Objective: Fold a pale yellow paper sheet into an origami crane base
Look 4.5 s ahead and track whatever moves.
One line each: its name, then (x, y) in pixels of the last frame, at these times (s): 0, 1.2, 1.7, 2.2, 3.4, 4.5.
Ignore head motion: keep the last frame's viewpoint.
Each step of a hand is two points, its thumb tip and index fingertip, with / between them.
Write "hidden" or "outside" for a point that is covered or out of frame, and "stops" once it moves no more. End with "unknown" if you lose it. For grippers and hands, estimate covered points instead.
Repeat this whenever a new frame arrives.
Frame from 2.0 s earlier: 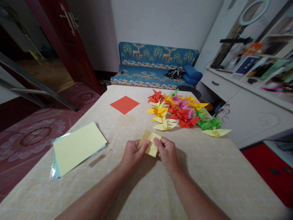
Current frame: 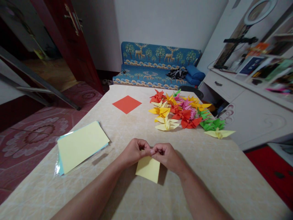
pale yellow folded paper: (148, 169) (155, 146) (150, 134) (149, 135) (157, 132) (157, 135)
left hand: (156, 153)/(150, 155) (136, 129)/(136, 141) (152, 145)/(155, 143) (155, 148)/(155, 152) (147, 137)/(147, 145) (152, 142)/(151, 141)
right hand: (152, 155)/(153, 159) (163, 137)/(166, 146) (161, 138)/(161, 142) (158, 138)/(159, 143) (159, 140)/(160, 144) (153, 145)/(154, 151)

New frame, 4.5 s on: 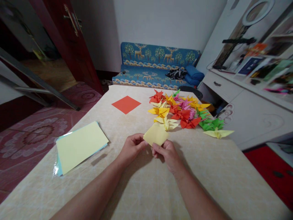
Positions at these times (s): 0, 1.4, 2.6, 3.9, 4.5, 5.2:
pale yellow folded paper: (156, 135) (149, 143) (146, 146) stops
left hand: (151, 142)/(150, 142) (140, 142)/(145, 131) (142, 163)/(150, 158) (143, 164)/(152, 155) (144, 164)/(152, 155) (145, 164)/(152, 158)
right hand: (152, 145)/(153, 151) (161, 148)/(155, 150) (159, 146)/(160, 148) (159, 144)/(160, 147) stops

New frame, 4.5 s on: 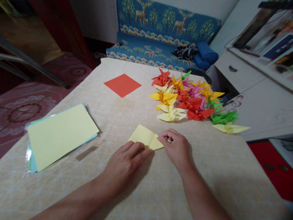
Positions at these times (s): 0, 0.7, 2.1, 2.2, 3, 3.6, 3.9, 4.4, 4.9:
pale yellow folded paper: (145, 138) (146, 138) (146, 137) (145, 137) (147, 138) (164, 141) (162, 144) (159, 150) (156, 149)
left hand: (143, 160)/(153, 150) (144, 160)/(152, 153) (154, 148)/(161, 148) (153, 147)/(160, 146) (157, 151)/(162, 148) (156, 134)/(151, 118) (156, 136)/(146, 118) (150, 141)/(155, 132) (149, 151)/(156, 144)
right hand: (161, 137)/(161, 140) (161, 137)/(161, 139) (162, 141)/(165, 141) (166, 142)/(168, 142) (175, 142)/(175, 144) (184, 135)/(180, 135) (175, 145)/(182, 126) (170, 155)/(159, 149) (161, 167)/(156, 165)

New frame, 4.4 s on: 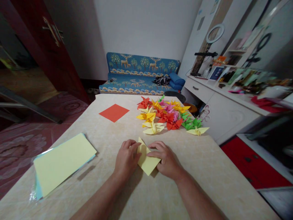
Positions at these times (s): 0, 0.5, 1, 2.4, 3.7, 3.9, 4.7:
pale yellow folded paper: (146, 158) (144, 158) (143, 153) (143, 152) stops
left hand: (139, 152)/(142, 144) (139, 161)/(144, 154) (138, 159)/(143, 155) (140, 159)/(144, 154) (136, 157)/(144, 152) (137, 157)/(143, 152) (142, 156)/(148, 153)
right hand: (156, 161)/(146, 156) (150, 172)/(145, 171) (151, 157)/(147, 159) (151, 153)/(151, 153) stops

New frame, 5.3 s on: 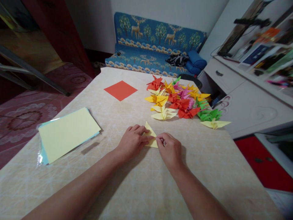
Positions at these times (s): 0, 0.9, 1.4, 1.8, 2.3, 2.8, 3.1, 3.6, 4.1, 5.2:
pale yellow folded paper: (151, 136) (153, 138) (151, 136) (151, 135) (138, 117) (149, 123) (149, 123) (148, 123) stops
right hand: (160, 138)/(158, 141) (166, 145)/(166, 148) (163, 149)/(157, 145) (162, 144)/(159, 144) (161, 124)/(169, 117) (148, 129)/(148, 131) (151, 129)/(153, 139) (165, 124)/(162, 130) (145, 130)/(144, 136) (149, 133)/(149, 138)

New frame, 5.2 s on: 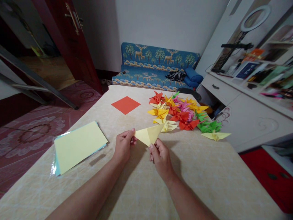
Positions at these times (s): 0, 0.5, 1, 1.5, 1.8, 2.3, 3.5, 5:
pale yellow folded paper: (149, 134) (146, 134) (150, 137) (150, 140) (149, 138) (148, 140) (150, 135) (148, 150)
left hand: (134, 129)/(134, 137) (154, 142)/(154, 147) (156, 145)/(154, 150) (156, 150)/(151, 156) (155, 147)/(152, 151) (156, 147)/(154, 148) (140, 133)/(140, 137) (147, 135)/(151, 152)
right hand: (152, 144)/(152, 150) (151, 143)/(153, 149) (151, 142)/(154, 144) (167, 136)/(167, 144) (159, 139)/(160, 139) (170, 136)/(167, 138) (151, 146)/(150, 154) (157, 143)/(153, 150)

